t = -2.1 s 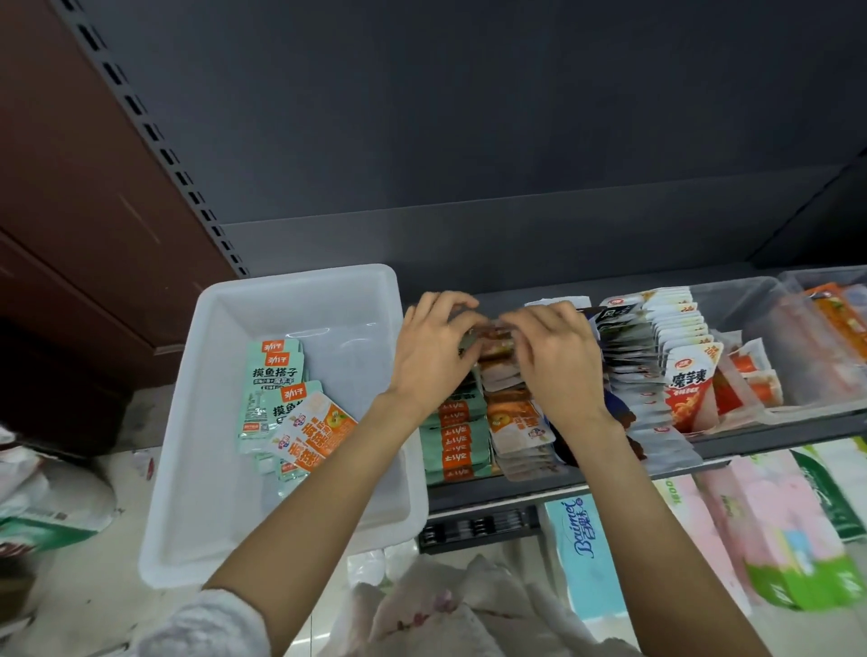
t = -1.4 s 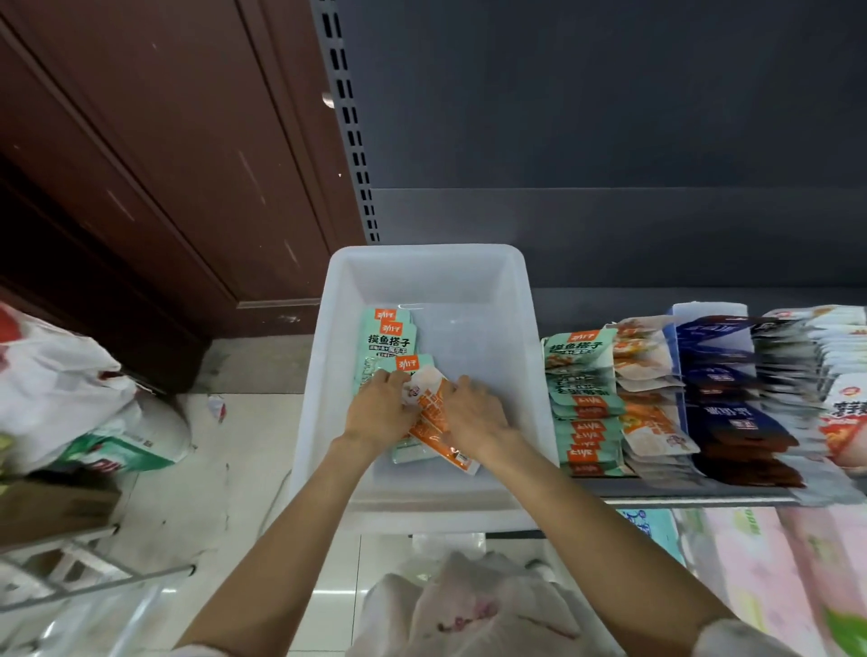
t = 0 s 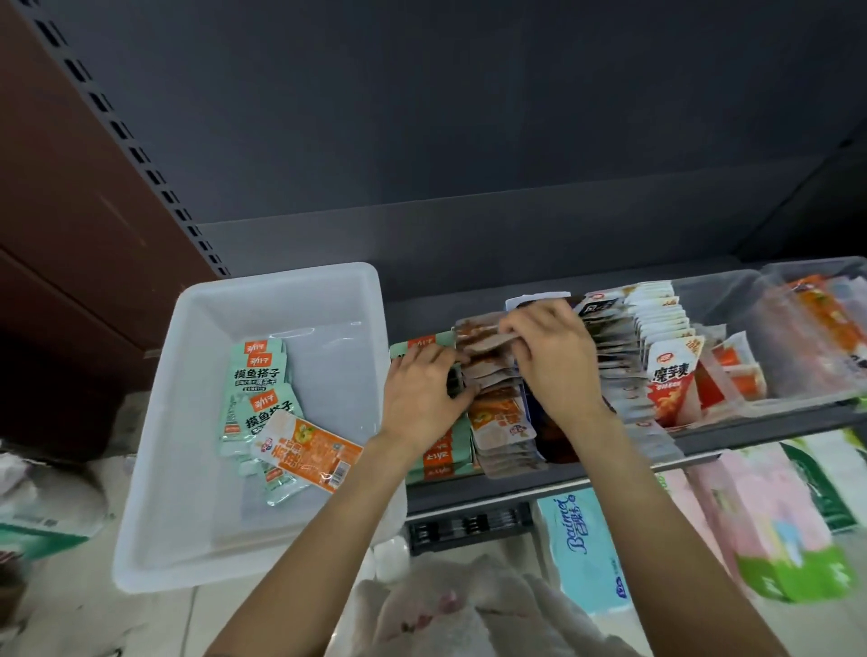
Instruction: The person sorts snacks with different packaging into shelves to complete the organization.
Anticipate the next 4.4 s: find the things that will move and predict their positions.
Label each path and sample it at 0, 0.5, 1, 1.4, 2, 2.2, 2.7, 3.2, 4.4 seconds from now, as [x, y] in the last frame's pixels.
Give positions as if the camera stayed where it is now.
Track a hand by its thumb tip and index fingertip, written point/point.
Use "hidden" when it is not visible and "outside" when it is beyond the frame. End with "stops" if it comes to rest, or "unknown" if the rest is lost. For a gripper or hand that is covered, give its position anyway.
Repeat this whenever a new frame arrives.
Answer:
orange and white snack packet: [310, 451] [310, 451] [300, 456] [297, 447] [310, 422] [356, 418] [559, 361] [483, 340] hidden
left hand: [476, 379]/[463, 353] [465, 369]/[454, 353] [269, 448]/[259, 422] [273, 438]/[277, 400] [271, 439]/[273, 417] [305, 415]/[317, 402] [472, 393]/[470, 375] [473, 388]/[467, 383] [259, 415]/[254, 402]
right hand: [519, 335]/[510, 334] [503, 356]/[498, 347] [312, 440]/[287, 425] [304, 469]/[308, 422] [320, 394]/[342, 370] [359, 422]/[363, 390] [596, 361]/[593, 348] [504, 358]/[495, 345] [284, 458]/[302, 415]

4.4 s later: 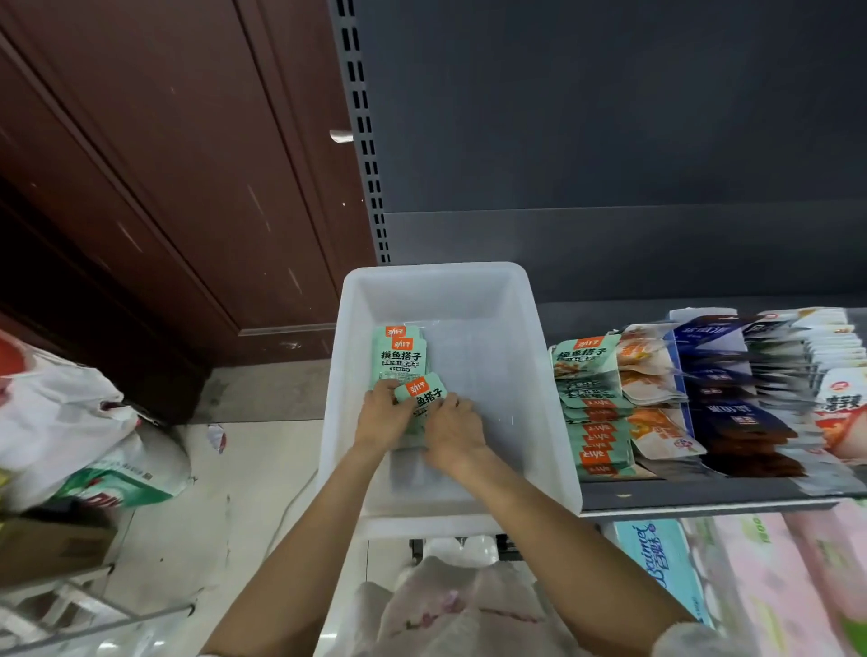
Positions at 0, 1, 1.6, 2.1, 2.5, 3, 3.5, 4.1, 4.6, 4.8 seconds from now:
green snack packet: [421, 401] [631, 329] [590, 348] hidden hidden hidden hidden hidden hidden hidden
green snack packet: [400, 362] [400, 362] [400, 362] [416, 368] [453, 381] [480, 350] [675, 294] [584, 364] hidden hidden
green snack packet: [394, 332] [394, 332] [394, 332] [394, 332] [394, 332] [394, 332] [394, 332] [394, 332] [394, 332] [428, 361]
left hand: [411, 395]/[401, 383] [587, 338]/[580, 332] [542, 330]/[543, 329] [429, 413]/[402, 369] [445, 405]/[436, 373] [466, 362]/[471, 363] [589, 297]/[582, 261] [584, 392]/[595, 374] [439, 379]/[430, 355] [440, 387]/[417, 354]
right hand: [429, 438]/[444, 400] [647, 333]/[653, 324] [613, 338]/[604, 334] [429, 392]/[428, 366] [462, 401]/[468, 375] [475, 396]/[477, 355] [709, 291]/[713, 287] [600, 339]/[575, 336] [481, 355]/[457, 336] [455, 383]/[447, 362]

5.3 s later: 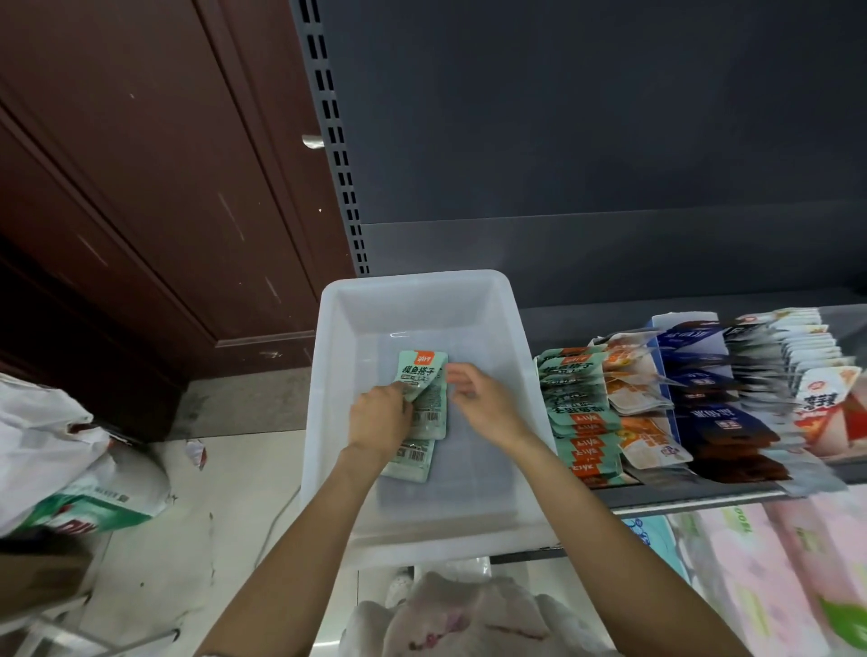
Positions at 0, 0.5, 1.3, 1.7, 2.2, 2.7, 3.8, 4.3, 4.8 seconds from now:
green snack packet: [419, 374] [565, 365] [629, 384] hidden hidden hidden hidden hidden hidden
green snack packet: [429, 413] [429, 413] [429, 413] [429, 413] [420, 385] [458, 369] [606, 366] hidden hidden
green snack packet: [410, 459] [410, 459] [410, 459] [410, 459] [410, 459] [410, 459] [410, 459] [410, 459] [409, 418]
left hand: [401, 395]/[400, 387] [468, 341]/[479, 332] [572, 392]/[584, 381] [474, 383]/[475, 373] [427, 417]/[390, 387] [422, 409]/[443, 387] [567, 391]/[578, 380] [506, 390]/[512, 373] [431, 439]/[390, 407]
right hand: [456, 394]/[446, 370] [564, 337]/[561, 330] [598, 353]/[578, 348] [566, 360]/[547, 338] [440, 400]/[436, 378] [451, 353]/[458, 355] [592, 342]/[566, 338] [581, 352]/[550, 331] [430, 425]/[400, 388]

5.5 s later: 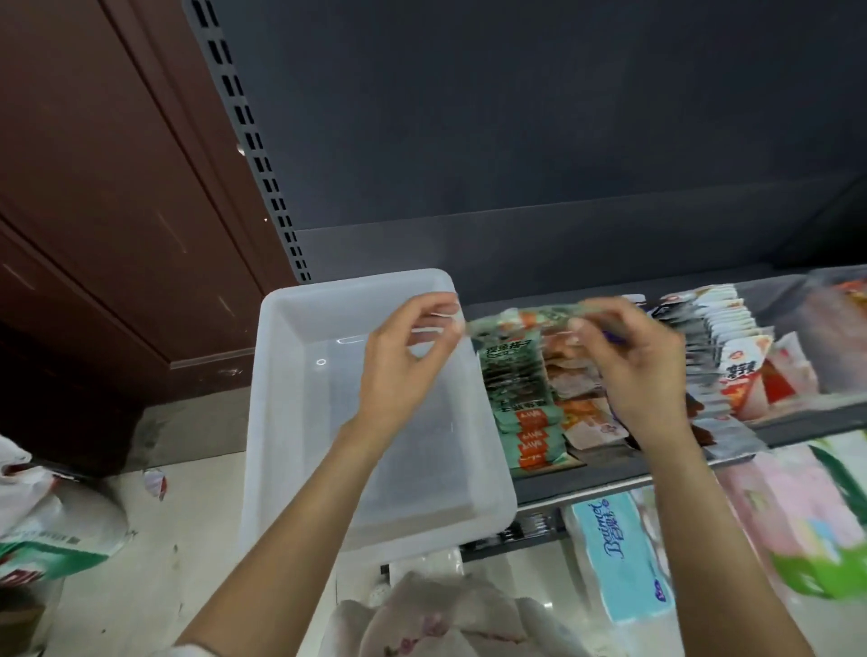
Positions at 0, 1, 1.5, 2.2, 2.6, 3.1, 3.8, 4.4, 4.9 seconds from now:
green snack packet: [526, 322] [545, 358] hidden hidden hidden hidden hidden hidden hidden
row of white seaweed snack packets: [700, 373] [700, 373] [700, 373] [718, 381] [708, 377] [714, 382] [727, 376] [719, 372] [706, 366]
left hand: [458, 325]/[458, 302] [503, 377]/[508, 370] [636, 322]/[672, 314] [712, 333]/[677, 305] [684, 318]/[668, 308] [721, 387]/[700, 331] [705, 330]/[695, 298] [752, 415]/[722, 362] [711, 399]/[699, 371]
right hand: [569, 323]/[567, 312] [532, 337]/[512, 332] [726, 380]/[707, 360] [704, 332]/[690, 298] [692, 331]/[675, 299] [681, 314]/[668, 300] [716, 304]/[689, 287] [700, 338]/[682, 297] [700, 342]/[681, 300]

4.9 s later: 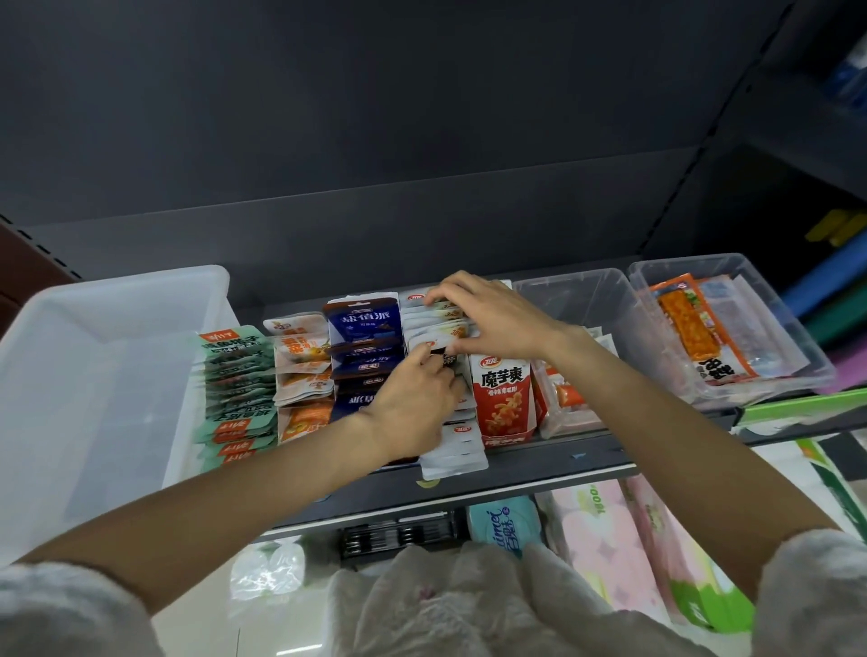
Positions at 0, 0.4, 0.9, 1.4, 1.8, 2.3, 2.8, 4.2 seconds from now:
row of white seaweed snack packets: [444, 373] [446, 389] [441, 380] [433, 369] [431, 376] [429, 371] [426, 378] [429, 372]
left hand: [449, 410]/[452, 378] [431, 355]/[441, 330] [435, 363]/[438, 307] [438, 365]/[442, 309] [431, 353]/[442, 312] [459, 401]/[445, 328] [427, 392]/[393, 339] [438, 394]/[405, 346]
right hand: [445, 346]/[425, 298] [444, 338]/[423, 299] [475, 503]/[445, 421] [458, 416]/[442, 387] [442, 395]/[421, 354] [463, 395]/[483, 343] [444, 385]/[466, 333] [434, 328]/[426, 309]

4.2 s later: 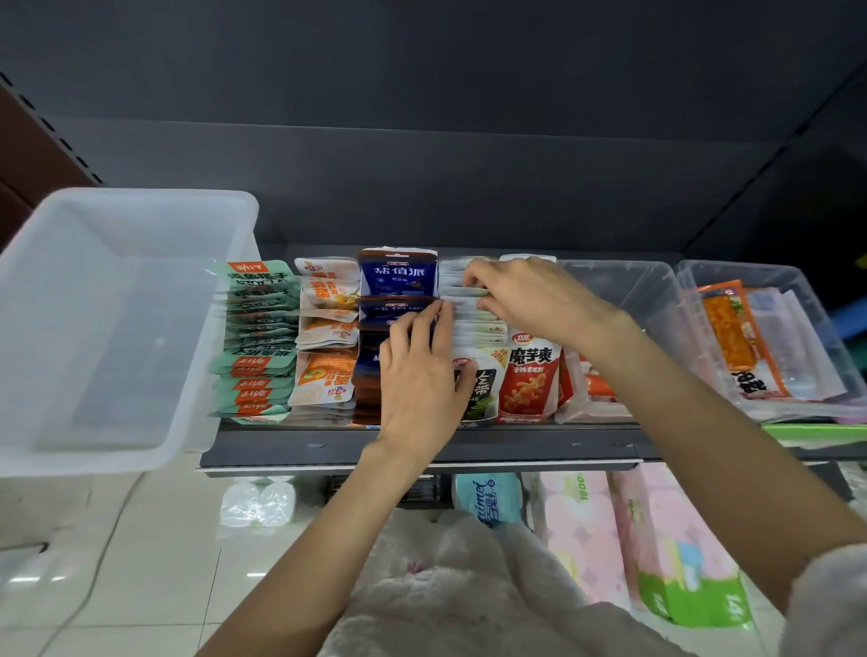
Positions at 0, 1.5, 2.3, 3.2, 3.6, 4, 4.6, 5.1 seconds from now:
left hand: [467, 363]/[440, 309] [493, 363]/[457, 293] [490, 369]/[457, 298] [462, 325]/[433, 272] [463, 282]/[441, 243] [450, 281]/[441, 243] [486, 352]/[480, 295] [505, 326]/[459, 278]
right hand: [473, 295]/[467, 273] [467, 263]/[450, 264] [458, 269]/[452, 275] [487, 262]/[468, 252] [508, 299]/[505, 255] [497, 278]/[488, 245] [503, 351]/[513, 304] [486, 356]/[509, 305]

